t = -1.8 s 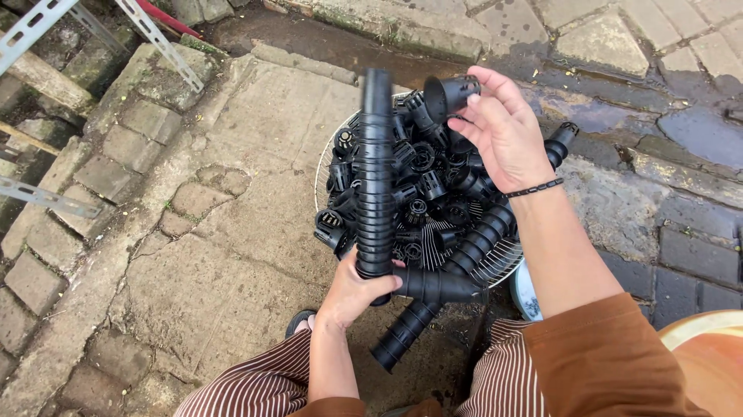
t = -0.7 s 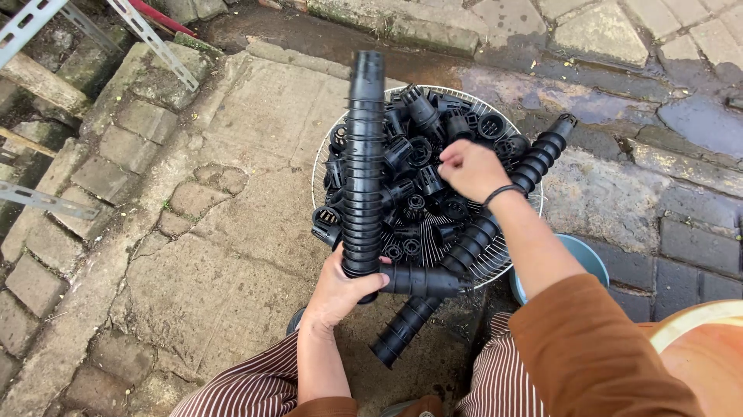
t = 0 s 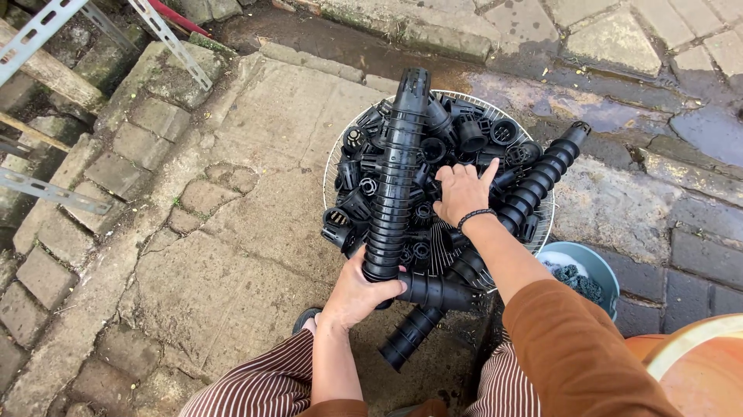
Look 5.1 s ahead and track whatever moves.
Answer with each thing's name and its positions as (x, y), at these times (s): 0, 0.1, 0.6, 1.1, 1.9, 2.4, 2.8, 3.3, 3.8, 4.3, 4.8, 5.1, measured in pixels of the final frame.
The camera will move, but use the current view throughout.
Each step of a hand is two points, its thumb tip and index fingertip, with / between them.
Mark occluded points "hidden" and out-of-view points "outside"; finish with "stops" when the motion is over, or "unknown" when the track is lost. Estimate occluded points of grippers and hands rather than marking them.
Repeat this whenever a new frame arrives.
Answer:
long stack of black net pots: (395, 180) (395, 180) (422, 185) (423, 184) (394, 174) (397, 174) (414, 180) (436, 187) (424, 173) (410, 173) (423, 180) (437, 185)
short stack of black net pots: (435, 292) (436, 292) (451, 308) (455, 307) (443, 288) (441, 288) (448, 302) (455, 319) (454, 307) (443, 299) (447, 311) (451, 321)
black plastic net pot: (412, 89) (414, 90) (455, 97) hidden hidden hidden hidden hidden hidden hidden hidden hidden
black plastic net pot: (434, 186) (438, 180) (492, 68) (460, 91) (408, 75) (413, 77) (442, 90) hidden hidden hidden hidden hidden
black plastic net pot: hidden hidden hidden hidden (475, 176) (472, 150) (503, 98) (491, 75) (461, 67) (438, 72) (461, 81) (484, 92)
black plastic net pot: hidden hidden hidden hidden hidden hidden (450, 191) (450, 191) (450, 191) (449, 190) (498, 94) (514, 78)
left hand: (404, 286)/(396, 255) (403, 286)/(396, 255) (414, 295)/(411, 263) (416, 294)/(413, 259) (407, 282)/(398, 252) (407, 281)/(398, 250) (410, 292)/(405, 257) (416, 300)/(414, 266) (415, 294)/(410, 260) (407, 290)/(401, 256) (409, 296)/(403, 262) (414, 301)/(412, 268)
right hand: (438, 206)/(442, 179) (441, 197)/(445, 171) (507, 74)/(514, 52) (470, 103)/(468, 72) (470, 186)/(477, 166) (483, 145)/(480, 137) (517, 98)/(507, 84) (519, 59)/(506, 45) (519, 82)/(511, 74) (458, 205)/(461, 185) (522, 101)/(512, 84) (542, 72)/(533, 71)

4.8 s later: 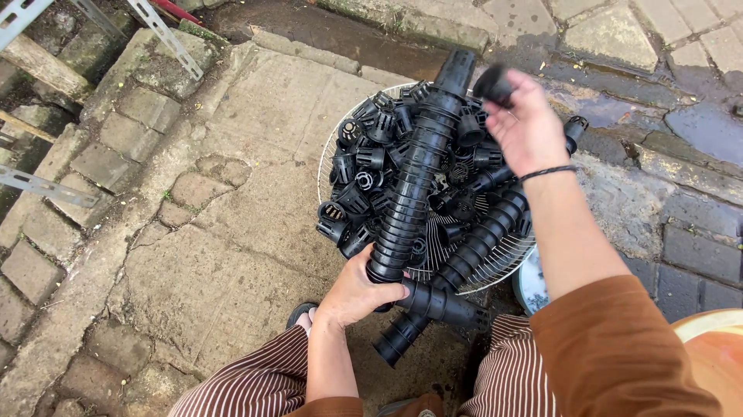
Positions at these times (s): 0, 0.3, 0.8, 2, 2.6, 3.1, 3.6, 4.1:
long stack of black net pots: (418, 174) (433, 179) (429, 171) (426, 176) (432, 173) (402, 162) (405, 172) (395, 214)
short stack of black net pots: (443, 307) (447, 317) (448, 309) (450, 315) (454, 316) (435, 307) (433, 316) (430, 364)
black plastic net pot: (456, 72) (480, 83) hidden hidden hidden hidden hidden hidden
black plastic net pot: (495, 85) (511, 68) (474, 67) (470, 72) hidden hidden hidden hidden
black plastic net pot: hidden hidden hidden (521, 58) (481, 63) (435, 42) (442, 57) (435, 102)
left hand: (405, 292)/(399, 257) (410, 297)/(408, 264) (409, 293)/(405, 257) (409, 298)/(405, 263) (412, 298)/(409, 263) (395, 294)/(391, 257) (395, 303)/(391, 265) (385, 349)/(383, 302)
right hand: (518, 92)/(508, 74) (539, 62)/(530, 62) (528, 63)/(506, 56) (541, 62)/(533, 59) (499, 69)/(503, 52) (445, 197)/(440, 187) (433, 205)/(439, 193) (456, 142)/(463, 124)

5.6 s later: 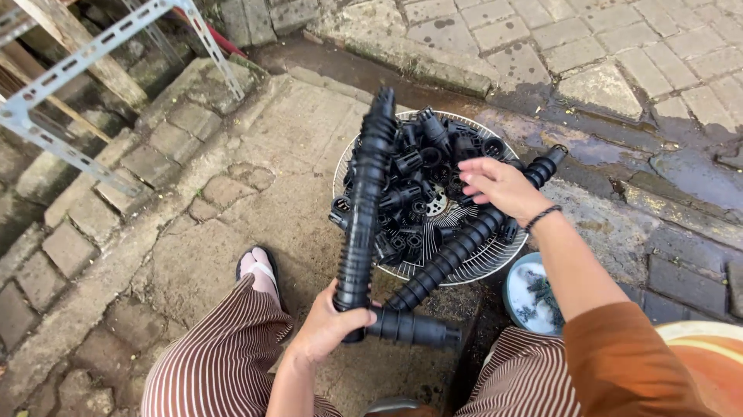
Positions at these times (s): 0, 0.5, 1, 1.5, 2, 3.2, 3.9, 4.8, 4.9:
long stack of black net pots: (366, 203) (358, 169) (372, 174) (376, 175) (393, 181) (378, 188) (372, 187) (415, 199) (424, 204)
short stack of black net pots: (414, 330) (419, 279) (429, 262) (418, 250) (413, 258) (413, 253) (410, 249) (436, 280) (439, 285)
black plastic net pot: (382, 107) (351, 72) (368, 82) (379, 87) (411, 93) (382, 104) (374, 105) (443, 113) (457, 121)
black plastic net pot: hidden hidden hidden hidden hidden hidden (434, 203) (487, 112) (490, 107)
left hand: (370, 316)/(364, 291) (384, 277)/(375, 257) (400, 272)/(386, 256) (393, 274)/(385, 253) (398, 285)/(393, 254) (397, 286)/(385, 260) (395, 285)/(382, 259) (407, 307)/(407, 274) (408, 313)/(410, 277)
right hand: (470, 178)/(462, 168) (440, 302)/(420, 263) (447, 273)/(428, 247) (440, 243)/(411, 233) (429, 251)/(405, 245) (438, 222)/(441, 216) (445, 204)/(445, 197) (487, 128)/(496, 128) (490, 123)/(500, 124)

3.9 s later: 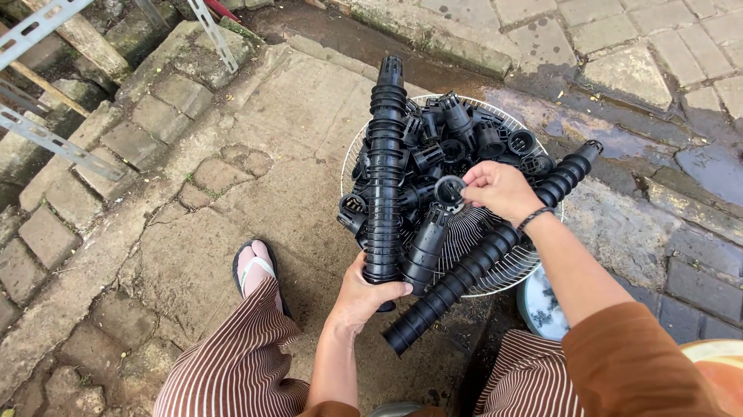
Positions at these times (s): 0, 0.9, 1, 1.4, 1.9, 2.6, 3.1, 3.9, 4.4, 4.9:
long stack of black net pots: (384, 174) (435, 191) (445, 197) (451, 199) (454, 195) (420, 185) (388, 184) (423, 204) (432, 206) (429, 200)
short stack of black net pots: (426, 248) (456, 286) (459, 291) (458, 298) (455, 298) (433, 285) (412, 273) (429, 301) stops
black plastic net pot: (391, 73) (477, 88) (493, 99) hidden hidden hidden hidden hidden hidden hidden
black plastic net pot: (450, 191) (528, 88) (533, 82) (524, 83) (514, 93) (464, 79) (415, 81) (475, 112) hidden hidden
black plastic net pot: hidden hidden hidden hidden hidden hidden (439, 210) (508, 113) (505, 101) (488, 105)
left hand: (409, 289)/(392, 257) (425, 319)/(422, 275) (425, 325)/(425, 279) (425, 327)/(425, 281) (422, 328)/(425, 282) (407, 315)/(405, 272) (387, 308)/(380, 269) (390, 329)/(393, 288) (395, 331)/(399, 291) (394, 328)/(399, 287)
right hand: (464, 193)/(464, 185) (525, 108)/(537, 109) (529, 102)/(541, 104) (520, 114)/(533, 107) (522, 116)/(533, 109) (495, 136)/(489, 125) (435, 220)/(448, 199) (533, 113)/(520, 112) (527, 102)/(518, 84) (504, 105)/(491, 89)

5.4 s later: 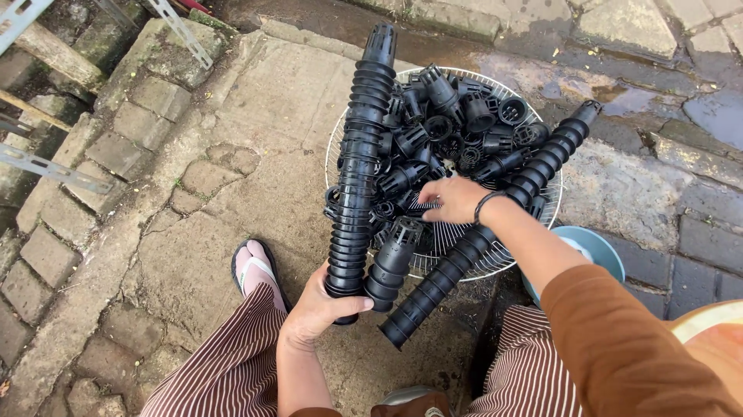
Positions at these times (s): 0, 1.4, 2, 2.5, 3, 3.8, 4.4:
long stack of black net pots: (360, 168) (416, 189) (414, 184) (394, 174) (378, 173) (422, 193) (406, 177)
short stack of black net pots: (392, 262) (420, 296) (414, 292) (404, 279) (393, 277) (418, 299) (404, 290)
black plastic net pot: (380, 45) (474, 81) hidden hidden hidden hidden hidden
black plastic net pot: hidden (498, 55) (473, 63) (443, 49) (413, 51) hidden hidden
black plastic net pot: hidden hidden hidden hidden (441, 208) (509, 67) (465, 51)
left hand: (369, 305)/(364, 264) (381, 329)/(386, 276) (381, 327)/(384, 273) (374, 321)/(375, 272) (367, 318)/(365, 270) (380, 335)/(387, 283) (371, 327)/(374, 274)
right hand: (428, 218)/(424, 203) (508, 54)/(508, 44) (483, 68)/(478, 53) (466, 142)/(459, 139) (444, 214)/(436, 190) (532, 67)/(519, 53) (487, 121)/(482, 121)

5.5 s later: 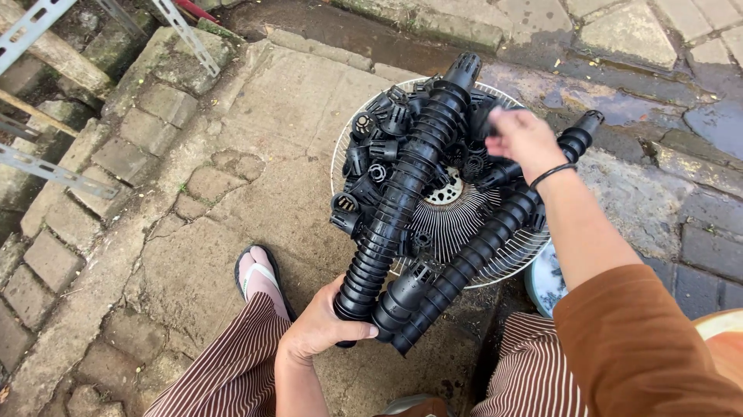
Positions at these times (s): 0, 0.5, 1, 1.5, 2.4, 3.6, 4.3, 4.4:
long stack of black net pots: (409, 188) (425, 198) (422, 196) (375, 175) (412, 211) (385, 199) (392, 204) (391, 207)
short stack of black net pots: (403, 299) (416, 307) (405, 306) (381, 291) (396, 324) (377, 319) stops
black plastic net pot: (485, 119) (512, 72) (490, 81) (418, 46) (480, 105) hidden hidden hidden
black plastic net pot: hidden hidden hidden hidden (500, 95) (442, 73) (451, 87) (452, 89)
left hand: (373, 333)/(376, 279) (381, 339)/(386, 287) (377, 336)/(384, 283) (355, 331)/(356, 280) (363, 356)/(371, 302) (348, 355)/(353, 298) stops
right hand: (483, 125)/(488, 129) (532, 66)/(512, 76) (504, 81)/(491, 89) (429, 236)/(431, 212) (524, 89)/(512, 94) (441, 232)/(412, 230) (425, 236)/(418, 216) (423, 210)/(430, 199)

